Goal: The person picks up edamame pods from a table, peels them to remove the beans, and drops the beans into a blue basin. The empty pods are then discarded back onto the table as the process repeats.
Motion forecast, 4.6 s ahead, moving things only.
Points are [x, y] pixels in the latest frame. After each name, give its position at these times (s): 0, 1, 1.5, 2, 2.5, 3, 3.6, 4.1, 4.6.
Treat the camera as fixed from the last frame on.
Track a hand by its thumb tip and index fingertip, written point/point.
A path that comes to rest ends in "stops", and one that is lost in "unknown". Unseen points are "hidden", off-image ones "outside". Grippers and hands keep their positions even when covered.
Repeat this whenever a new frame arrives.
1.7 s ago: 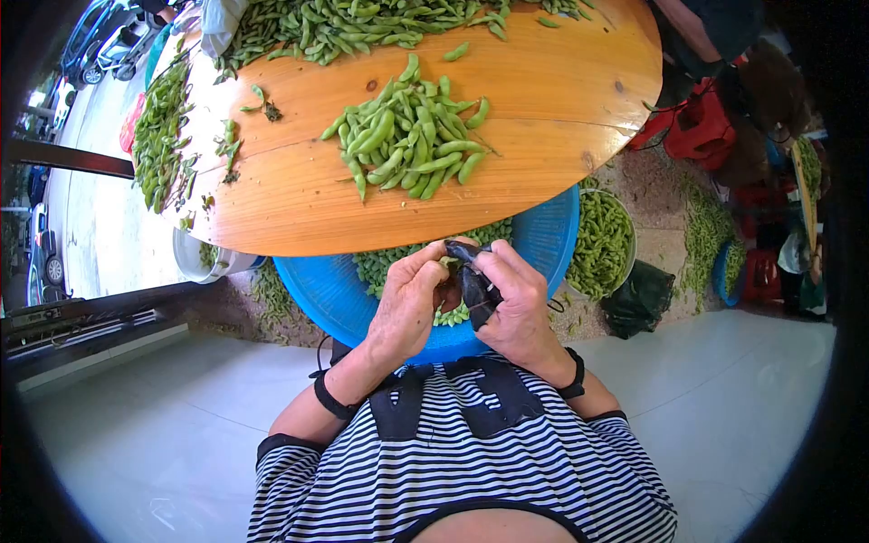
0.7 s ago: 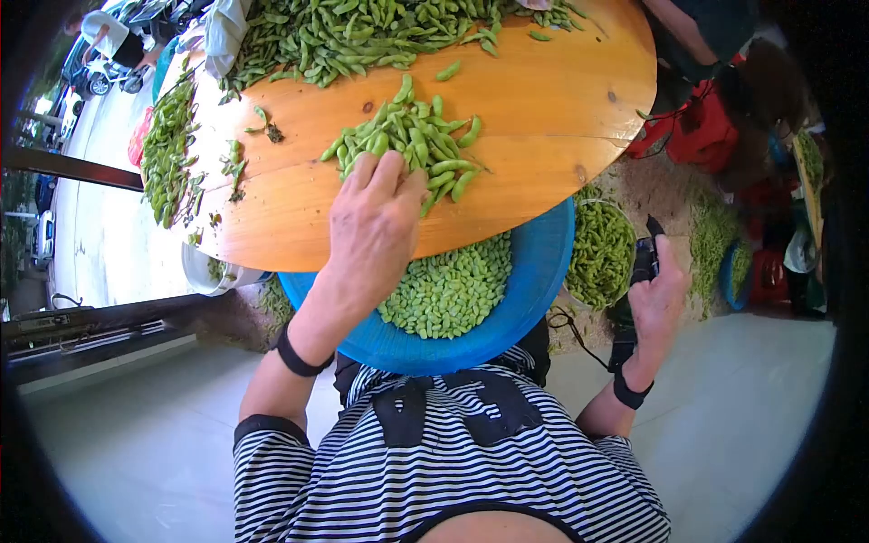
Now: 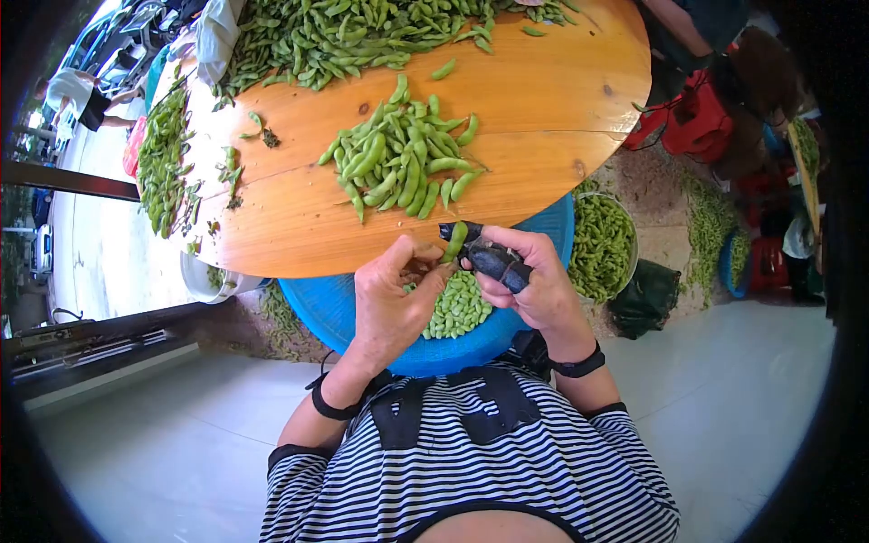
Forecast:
green edamame pod: [455, 242] [457, 274] [466, 317] [456, 277] [443, 272] [440, 279] [442, 271] [440, 285] [442, 259]
left hand: [445, 267]/[435, 260] [468, 284]/[449, 263] [456, 307]/[448, 300] [460, 287]/[453, 274] [442, 282]/[464, 265] [441, 288]/[457, 271] [444, 279]/[457, 276] [439, 283]/[443, 288] [436, 272]/[448, 283]
right hand: [478, 268]/[467, 262] [488, 303]/[482, 280] [490, 324]/[482, 302] [478, 304]/[474, 284] [465, 311]/[463, 269] [466, 313]/[463, 279] [475, 292]/[484, 269] [458, 316]/[451, 289] [460, 302]/[460, 277]

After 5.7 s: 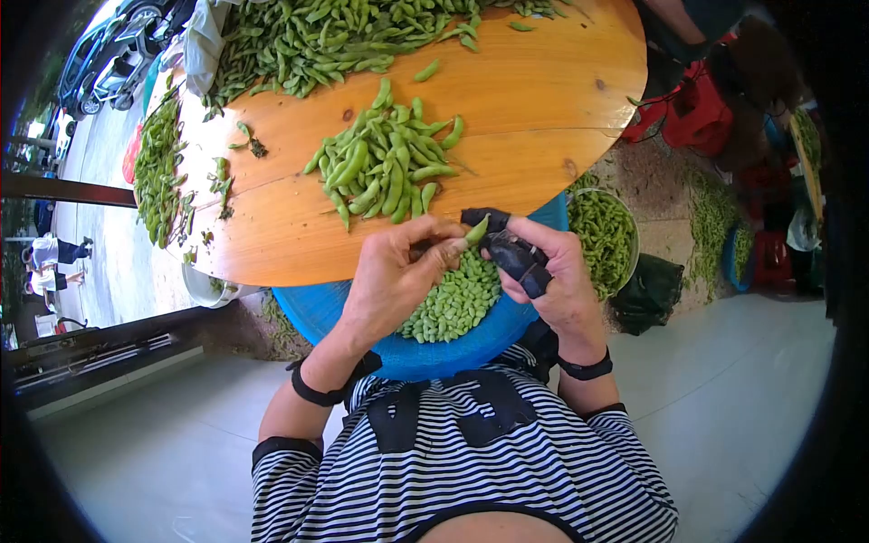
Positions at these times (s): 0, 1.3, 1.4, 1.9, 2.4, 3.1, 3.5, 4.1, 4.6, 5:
green edamame pod: [475, 232] [459, 277] [454, 275] [540, 261] hidden hidden hidden hidden hidden hidden
small green edamame pod: [428, 195] [428, 195] [428, 195] [428, 195] [428, 187] [454, 272] [453, 287] [429, 300] [446, 282] hidden
left hand: [457, 243]/[458, 234] [453, 279]/[462, 303] [453, 280]/[467, 290] [451, 311]/[466, 299] [411, 207]/[415, 191] [445, 272]/[445, 276] [440, 288]/[444, 294] [424, 314]/[419, 307] [437, 305]/[438, 296] [415, 214]/[408, 202]
right hand: [500, 261]/[486, 247] [486, 312]/[482, 289] [479, 316]/[478, 290] [562, 291]/[561, 268] [597, 254]/[597, 217] [479, 286]/[467, 275] [471, 298]/[462, 279] [468, 309]/[466, 279] [459, 301]/[462, 280] [642, 264]/[645, 225]

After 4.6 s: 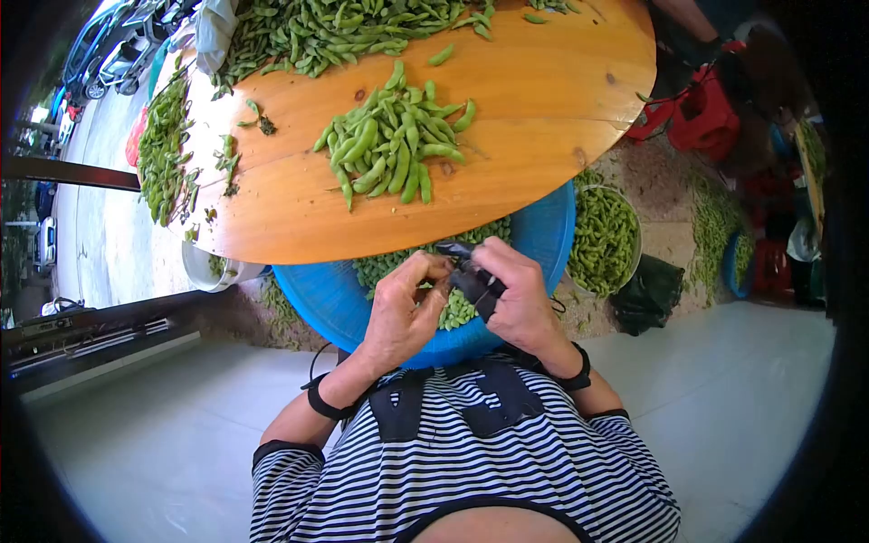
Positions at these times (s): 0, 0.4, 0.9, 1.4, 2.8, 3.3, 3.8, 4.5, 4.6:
green edamame pod: [425, 183] [425, 178] [425, 211] [485, 243] [486, 259] [481, 249] [468, 254] [454, 248] [451, 253]
left hand: [443, 287]/[445, 279] [426, 193]/[419, 181] [422, 231]/[418, 221] [478, 264]/[480, 242] [465, 259]/[471, 263] [477, 261]/[471, 240] [446, 265]/[476, 236] [451, 255]/[471, 221] [450, 260]/[473, 233]
right hand: [467, 284]/[471, 262] [648, 257]/[652, 218] [514, 249]/[500, 209] [505, 251]/[502, 229] [512, 257]/[497, 257] [507, 285]/[493, 255] [495, 288]/[492, 260] [462, 277]/[473, 251] [463, 279]/[472, 259]

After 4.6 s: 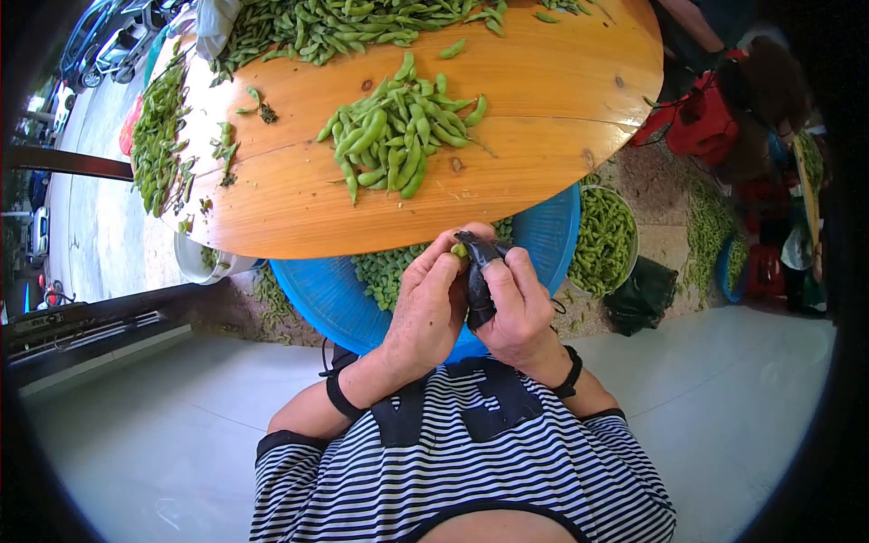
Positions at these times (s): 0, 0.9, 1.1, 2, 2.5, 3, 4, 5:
green edamame pod: [459, 251] [471, 262] [474, 264] hidden hidden hidden hidden hidden
green edamame pod: [414, 181] [414, 181] [414, 181] [440, 193] [481, 223] [484, 258] [474, 256] [478, 242]
left hand: [459, 258]/[483, 231] [462, 269]/[477, 266] [463, 269]/[476, 264] [422, 212]/[419, 194] [467, 241]/[465, 237] [460, 256]/[457, 248] [474, 265]/[473, 247] [483, 246]/[480, 219]
right hand: [472, 278]/[483, 258] [495, 277]/[499, 264] [498, 276]/[501, 264] [558, 259]/[554, 232] [498, 267]/[484, 248] [512, 263]/[499, 263] [502, 293]/[495, 267] [480, 276]/[498, 248]

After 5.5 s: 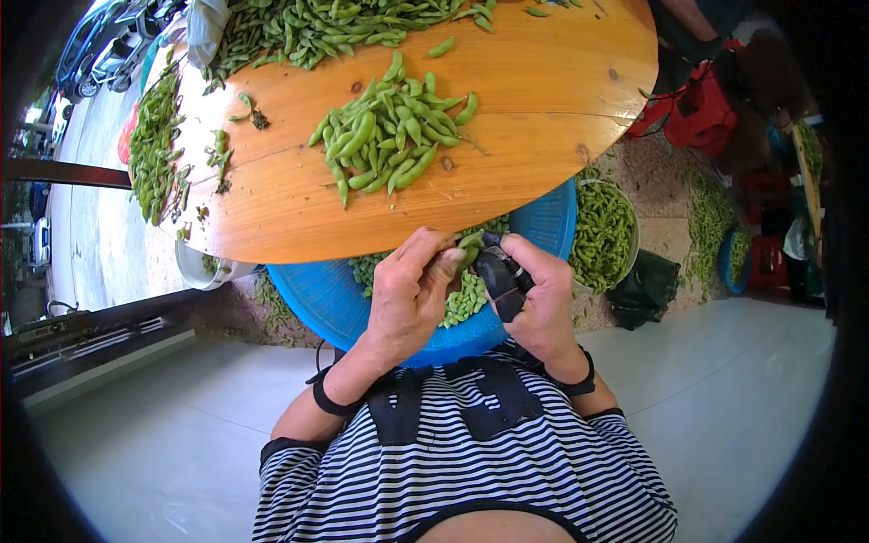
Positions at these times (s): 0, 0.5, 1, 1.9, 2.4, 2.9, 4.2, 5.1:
green edamame pod: [470, 247] [463, 258] [458, 259] [565, 248] hidden hidden hidden hidden
green edamame pod: [417, 170] [417, 170] [417, 170] [417, 170] [422, 171] [467, 231] [462, 250] [457, 247]
left hand: [463, 258]/[456, 251] [459, 276]/[457, 293] [452, 262]/[462, 282] [462, 312]/[469, 306] [409, 189]/[410, 166] [457, 254]/[450, 247] [461, 255]/[475, 236] [460, 261]/[484, 236]
right hand: [488, 281]/[494, 257] [485, 284]/[484, 270] [480, 284]/[479, 265] [580, 271]/[575, 255] [569, 252]/[567, 226] [490, 269]/[474, 254] [477, 279]/[485, 252] [473, 263]/[484, 247]

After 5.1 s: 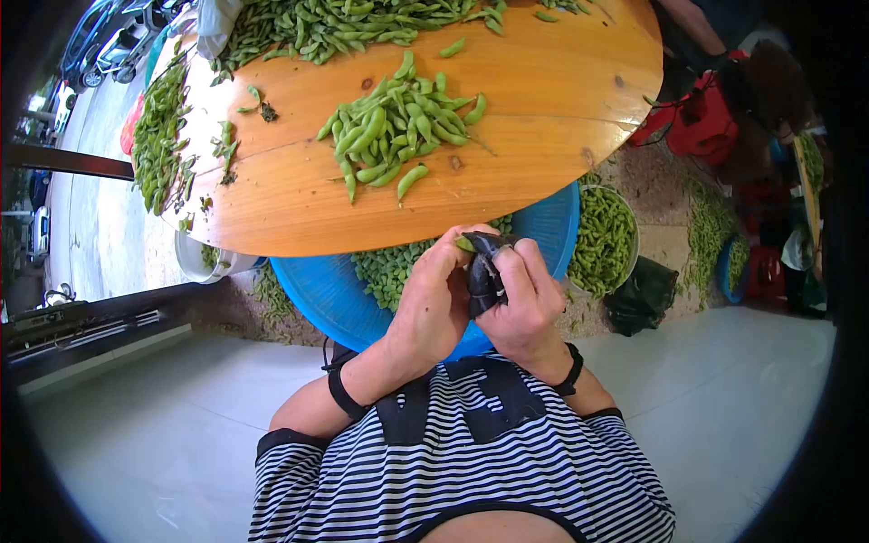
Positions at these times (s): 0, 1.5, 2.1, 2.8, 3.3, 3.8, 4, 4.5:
green edamame pod: [464, 244] [479, 244] [500, 242] hidden hidden hidden hidden hidden
curved green edamame pod: [410, 179] [410, 179] [410, 179] [450, 202] [480, 258] [478, 267] [477, 255] [455, 249]
left hand: [467, 258]/[490, 234] [477, 258]/[489, 267] [481, 279]/[489, 282] [434, 217]/[434, 199] [468, 267]/[469, 259] [479, 277]/[464, 268] [471, 269]/[469, 289] [453, 258]/[470, 255]
right hand: [479, 260]/[492, 244] [489, 271]/[498, 238] [506, 261]/[506, 252] [570, 259]/[576, 235] [504, 278]/[499, 259] [496, 283]/[502, 265] [497, 284]/[500, 261] [477, 290]/[479, 258]

